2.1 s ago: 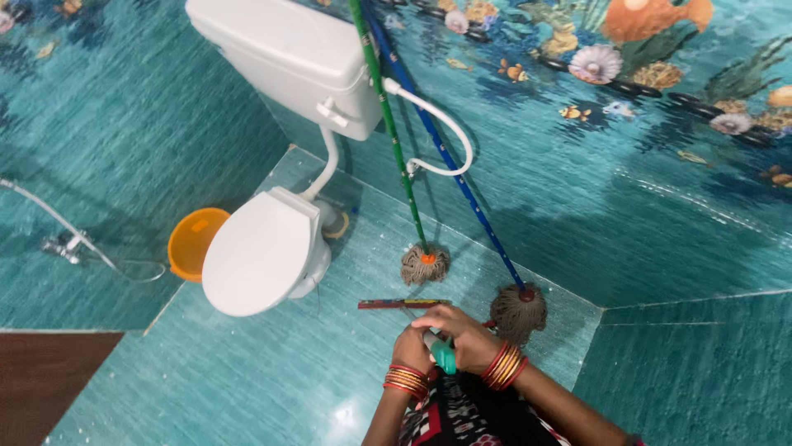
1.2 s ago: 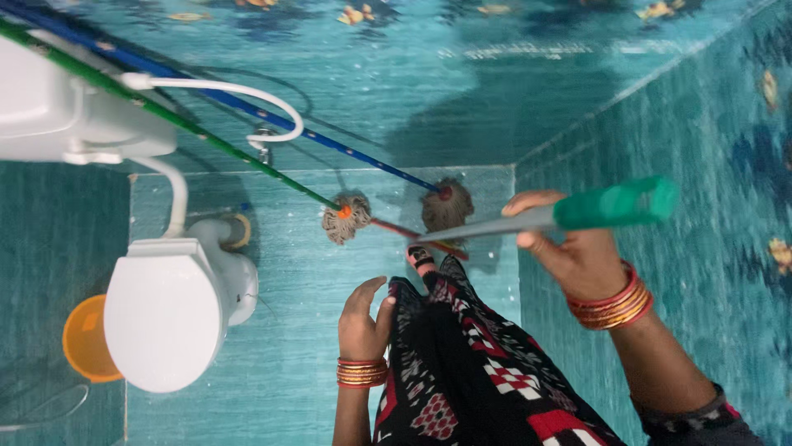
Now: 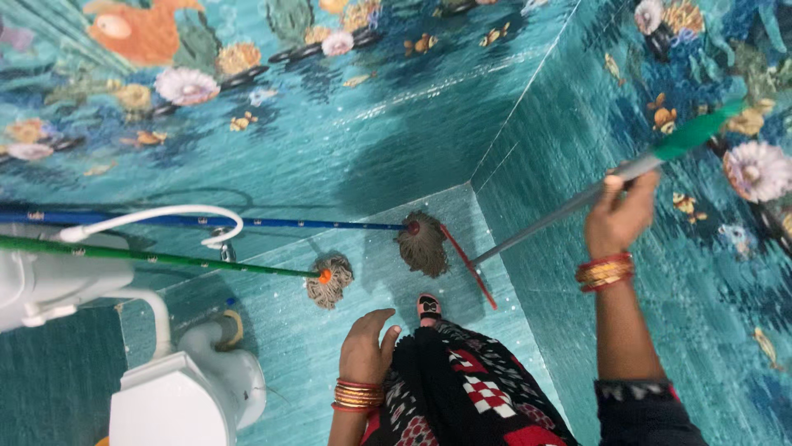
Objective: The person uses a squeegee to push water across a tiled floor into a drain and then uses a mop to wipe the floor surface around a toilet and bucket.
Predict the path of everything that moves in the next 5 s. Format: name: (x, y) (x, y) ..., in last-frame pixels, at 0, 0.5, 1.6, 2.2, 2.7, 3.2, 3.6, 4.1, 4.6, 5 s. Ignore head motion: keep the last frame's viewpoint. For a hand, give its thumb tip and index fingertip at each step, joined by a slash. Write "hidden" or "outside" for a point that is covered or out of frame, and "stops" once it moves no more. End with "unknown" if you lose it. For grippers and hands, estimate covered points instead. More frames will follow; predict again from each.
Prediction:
blue-handled string mop: (266, 223) (266, 223) (266, 223) (266, 223) (263, 229) (299, 208) (280, 222) (321, 422) outside outside
left hand: (397, 327)/(391, 312) (414, 296)/(410, 280) (369, 276)/(370, 264) (316, 243)/(313, 240) (266, 226)/(255, 230) (323, 201)/(318, 202) (316, 221)/(312, 215) outside outside outside
right hand: (609, 176)/(624, 172) (580, 196)/(610, 185) (578, 216)/(610, 220) (439, 256)/(438, 248) (449, 291)/(451, 280) (435, 326)/(440, 314) (431, 332)/(433, 319) (434, 390)/(428, 372) outside outside

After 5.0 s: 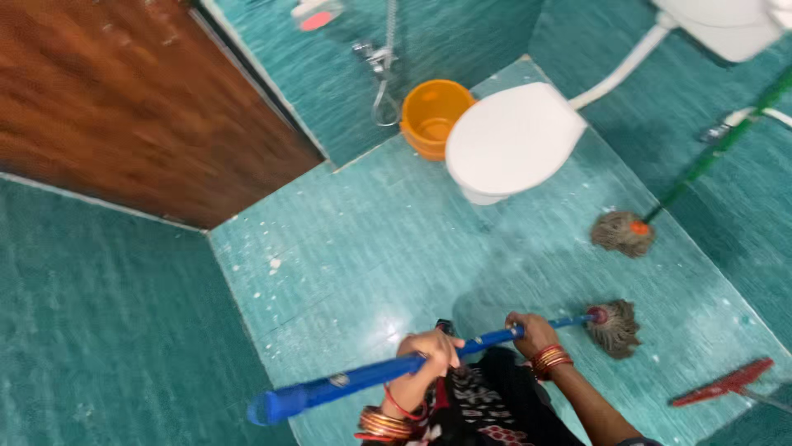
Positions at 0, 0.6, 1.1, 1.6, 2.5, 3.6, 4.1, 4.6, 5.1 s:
blue-handled string mop: (476, 344) (340, 319) (327, 271) (334, 251) (321, 296) (213, 352) (233, 354) (278, 301) (247, 296)
left hand: (450, 356)/(444, 372) (236, 416)/(239, 416) (263, 255)/(266, 256) (269, 223)/(265, 232) (192, 326)/(195, 316) (40, 348)/(46, 353) (53, 393)/(68, 387) (111, 289)/(118, 300) (71, 307)/(62, 320)
right hand: (511, 331)/(508, 328) (334, 297)/(320, 285) (323, 252)/(315, 229) (310, 225)/(318, 222) (281, 273)/(281, 258) (180, 341)/(181, 336) (223, 321)/(220, 316) (263, 274)/(270, 274) (204, 266)/(209, 264)

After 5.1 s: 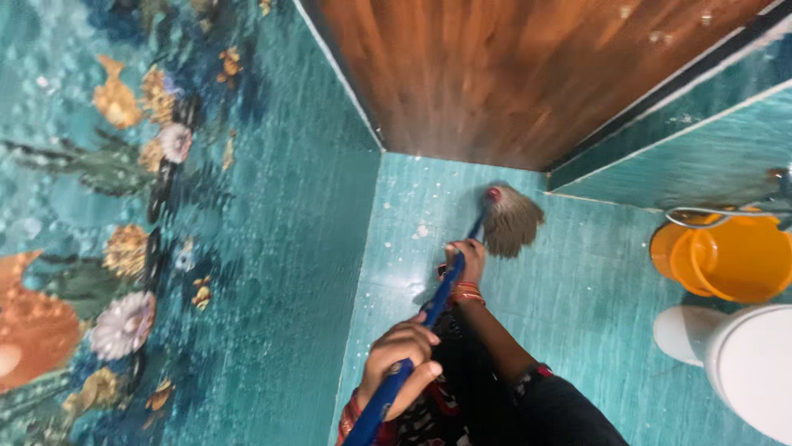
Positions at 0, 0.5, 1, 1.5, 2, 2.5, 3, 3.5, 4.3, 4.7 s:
blue-handled string mop: (447, 287) (364, 336) (354, 415) (431, 405) (517, 439) outside outside outside outside outside
left hand: (440, 365)/(422, 368) (373, 425)/(365, 431) outside outside outside outside outside outside outside outside
right hand: (447, 247)/(451, 246) (359, 301)/(365, 295) (370, 393)/(363, 383) (446, 373)/(444, 360) (530, 400)/(538, 397) (473, 395)/(478, 392) (353, 434)/(355, 430) outside outside outside

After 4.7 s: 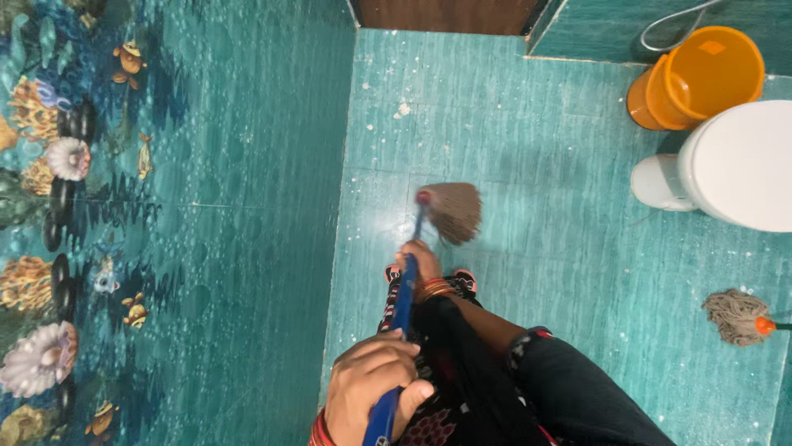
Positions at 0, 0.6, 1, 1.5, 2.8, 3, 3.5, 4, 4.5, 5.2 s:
blue-handled string mop: (406, 291) (351, 336) (394, 319) (506, 276) (661, 122) (681, 75) (576, 50) (545, 119) (532, 229) (528, 259)
left hand: (439, 386)/(407, 385) (312, 408)/(320, 397) (333, 371)/(346, 369) (509, 287)/(509, 281) (755, 96)/(728, 69) (781, 34)/(750, 25) (644, 28)/(621, 34) (529, 61)/(531, 80) (522, 232)/(520, 233) (503, 288)/(506, 283)
right hand: (398, 257)/(404, 261) (367, 315)/(355, 305) (411, 307)/(409, 295) (518, 274)/(520, 267) (619, 135)/(621, 140) (637, 86)/(639, 91) (530, 72)/(537, 72) (536, 145)/(535, 140) (525, 236)/(525, 231) (527, 259)/(523, 249)

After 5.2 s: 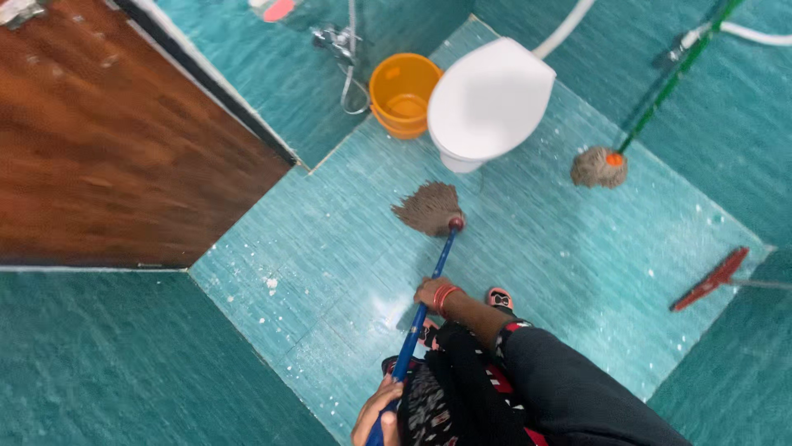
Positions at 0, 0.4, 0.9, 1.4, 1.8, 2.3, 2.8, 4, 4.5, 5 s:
blue-handled string mop: (415, 330) (454, 304) (531, 281) (566, 275) (576, 272) (512, 286) (508, 318) (403, 425) (471, 407) (551, 412)
left hand: (387, 411)/(396, 392) (439, 377)/(444, 368) (545, 318)/(540, 310) (596, 249)/(588, 257) (634, 290)/(621, 290) (589, 334)/(575, 330) (511, 338)/(514, 337) outside outside (593, 443)/outside
right hand: (431, 310)/(422, 307) (462, 284)/(456, 280) (528, 274)/(524, 268) (560, 287)/(569, 292) (549, 258)/(557, 262) (473, 277)/(482, 273) (507, 312)/(507, 304) (392, 394)/(403, 385) (483, 367)/(479, 359) (542, 372)/(551, 377)

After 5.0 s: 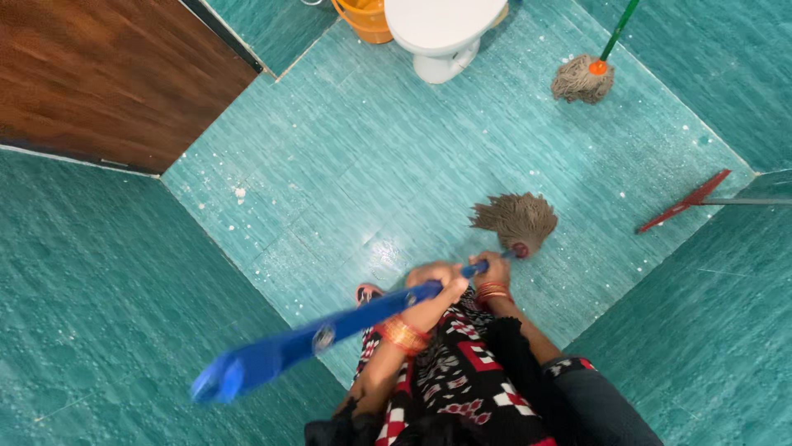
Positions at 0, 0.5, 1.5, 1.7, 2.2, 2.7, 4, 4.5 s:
blue-handled string mop: (455, 278) (347, 313) (373, 283) (432, 256) (451, 206) (378, 71) (111, 125) (178, 180)
left hand: (464, 280)/(447, 294) (328, 380)/(312, 393) (326, 304)/(341, 309) (408, 262)/(415, 271) (460, 194)/(461, 203) (374, 58)/(359, 45) (49, 79)/(70, 97) (92, 173)/(115, 167)
right hand: (469, 257)/(477, 261) (357, 284)/(363, 285) (401, 274)/(403, 262) (447, 253)/(448, 240) (473, 210)/(477, 206) (419, 133)/(433, 137) (153, 156)/(154, 151) (223, 187)/(218, 186)

